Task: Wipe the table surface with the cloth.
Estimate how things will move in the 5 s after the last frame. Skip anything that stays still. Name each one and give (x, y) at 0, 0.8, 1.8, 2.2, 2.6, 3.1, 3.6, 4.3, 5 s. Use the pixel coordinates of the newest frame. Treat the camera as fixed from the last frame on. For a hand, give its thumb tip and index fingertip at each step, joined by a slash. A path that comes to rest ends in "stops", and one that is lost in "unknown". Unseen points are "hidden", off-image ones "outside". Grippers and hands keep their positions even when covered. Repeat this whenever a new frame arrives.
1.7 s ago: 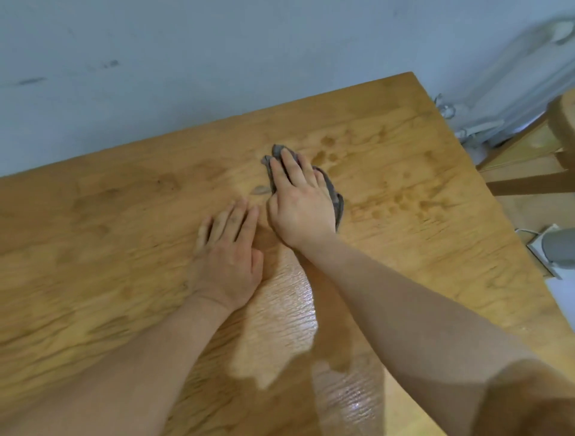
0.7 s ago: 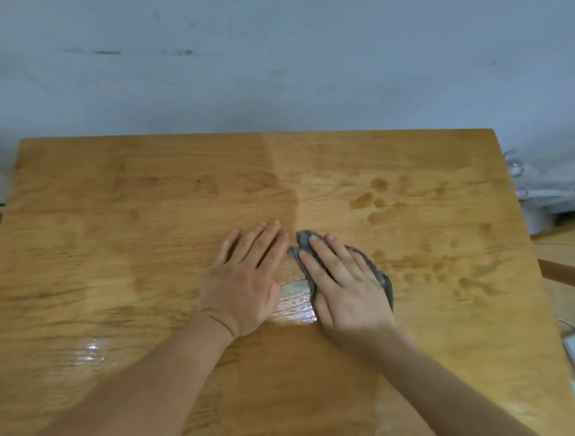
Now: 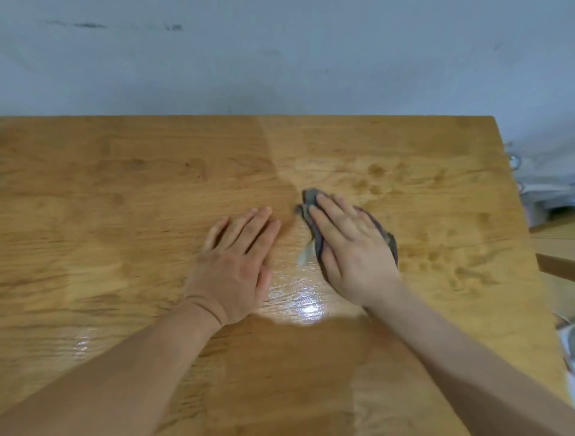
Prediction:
gray striped cloth: (346, 230) (359, 155) (492, 299) (389, 289) (383, 251) (425, 249) (471, 251) (370, 265) (415, 191)
left hand: (264, 265)/(271, 224) (260, 259)/(273, 221) (321, 261)/(309, 222) (319, 262)/(306, 224) (320, 262)/(305, 223) (320, 262)/(305, 222) (320, 261)/(305, 222) (319, 259)/(307, 223) (347, 212)/(328, 179)
right hand: (324, 243)/(313, 209) (334, 156)/(335, 127) (464, 300)/(473, 266) (370, 299)/(364, 261) (359, 251)/(369, 217) (402, 243)/(417, 212) (448, 241)/(468, 212) (340, 268)/(340, 232) (392, 193)/(386, 166)

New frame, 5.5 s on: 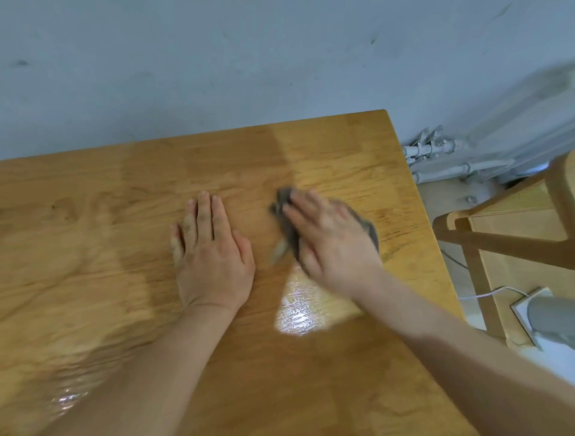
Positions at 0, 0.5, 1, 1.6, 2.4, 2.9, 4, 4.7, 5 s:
gray striped cloth: (323, 229) (354, 275) (376, 257) (403, 204) (301, 131) (392, 180) (371, 128) (426, 249) (450, 323)
left hand: (234, 231)/(210, 198) (234, 233)/(212, 201) (255, 244)/(244, 207) (334, 255)/(321, 215) (329, 252)/(318, 214) (330, 253)/(320, 213) (345, 245)/(331, 206) (344, 250)/(332, 211) (356, 265)/(345, 225)
right hand: (302, 239)/(290, 207) (329, 294)/(319, 256) (355, 266)/(351, 229) (395, 219)/(407, 188) (275, 132)/(271, 109) (370, 194)/(369, 167) (382, 98)/(377, 105) (435, 243)/(435, 232) (464, 323)/(466, 298)

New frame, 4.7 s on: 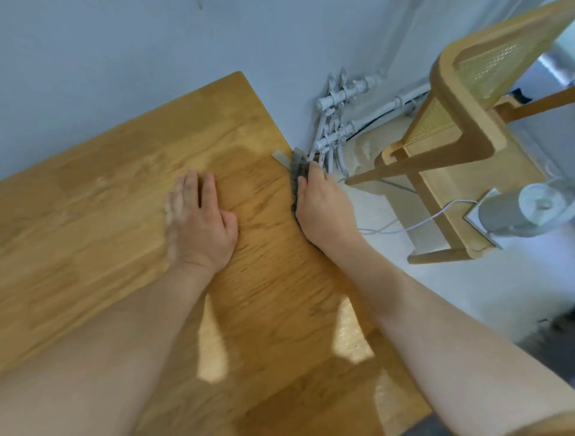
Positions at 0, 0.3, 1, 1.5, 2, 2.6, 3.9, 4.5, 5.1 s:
gray striped cloth: (301, 184) (334, 244) (428, 375) (427, 377) outside (365, 428) outside outside outside
left hand: (221, 209)/(204, 178) (234, 219)/(215, 187) (330, 365)/(329, 315) (318, 377)/(326, 330) (318, 378)/(325, 327) outside/(197, 431) outside outside outside
right hand: (302, 176)/(308, 167) (340, 238)/(346, 217) (438, 378)/(457, 358) (424, 384)/(462, 382) outside (346, 434)/outside outside outside outside

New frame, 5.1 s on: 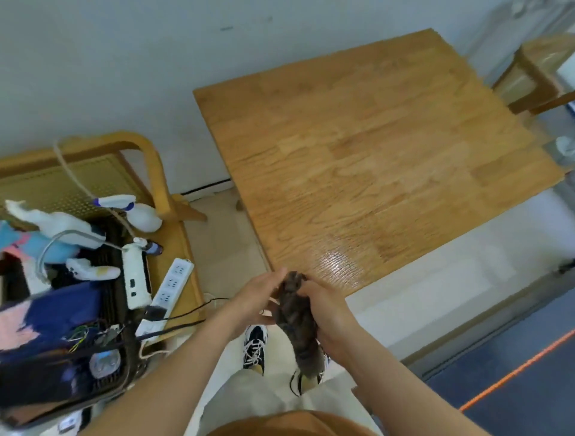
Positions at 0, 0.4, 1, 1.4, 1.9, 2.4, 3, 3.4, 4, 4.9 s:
gray striped cloth: (298, 319) (289, 294) (292, 270) (267, 221) (268, 221) (216, 116) (214, 98) (268, 135) (291, 126) (188, 95)
left hand: (287, 268)/(295, 283) (257, 285)/(246, 281) (285, 256)/(269, 260) (263, 217)/(252, 227) (265, 212)/(243, 216) (213, 111)/(203, 124) (217, 94)/(195, 89) (301, 138)/(286, 123) (283, 111)/(255, 107) (259, 128)/(239, 121)
right hand: (297, 295)/(283, 290) (302, 283)/(299, 251) (337, 261)/(323, 249) (343, 242)/(326, 237) (296, 156)/(289, 139) (299, 158)/(292, 142) (298, 163)/(290, 144) (313, 149)/(300, 138) (334, 115)/(332, 106) (178, 88)/(189, 95)

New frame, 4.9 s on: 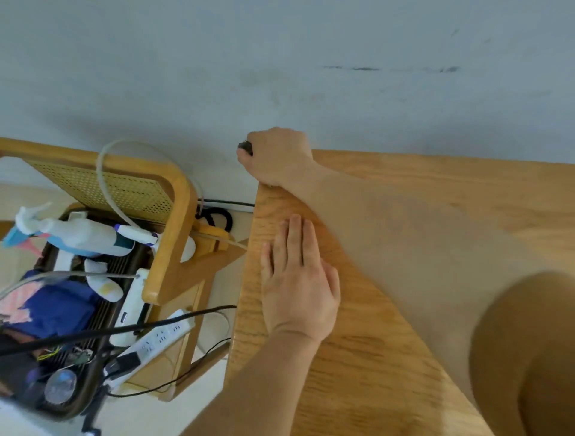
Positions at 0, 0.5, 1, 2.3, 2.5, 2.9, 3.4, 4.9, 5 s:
gray striped cloth: (256, 151) (451, 165) (494, 173) outside outside outside outside outside outside
left hand: (321, 259)/(302, 225) (319, 259)/(301, 224) (318, 259)/(301, 224) (514, 301)/(483, 251) (512, 298)/(484, 250) (511, 297)/(491, 249) outside outside outside
right hand: (244, 141)/(260, 150) (440, 134)/(457, 159) (461, 181)/(469, 156) outside outside outside outside outside outside

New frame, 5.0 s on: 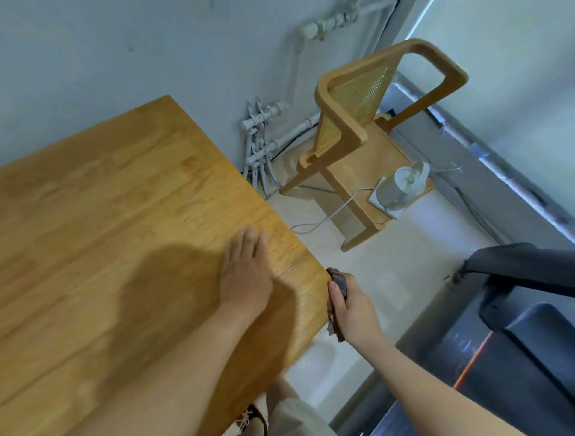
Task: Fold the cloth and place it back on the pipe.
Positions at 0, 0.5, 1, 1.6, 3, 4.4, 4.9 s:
gray striped cloth: (337, 297) (340, 313) (243, 291) (196, 252) (205, 310) (283, 325) (423, 176)
left hand: (258, 261)/(261, 222) (339, 290)/(336, 291) (198, 269)/(196, 301) (123, 236)/(137, 223) (132, 327)/(138, 319) (243, 358)/(202, 371) (368, 175)/(354, 173)
right hand: (332, 281)/(331, 275) (370, 268)/(328, 274) (297, 280)/(285, 252) (236, 223)/(231, 223) (253, 257)/(251, 256) (345, 244)/(346, 252) (463, 123)/(469, 135)

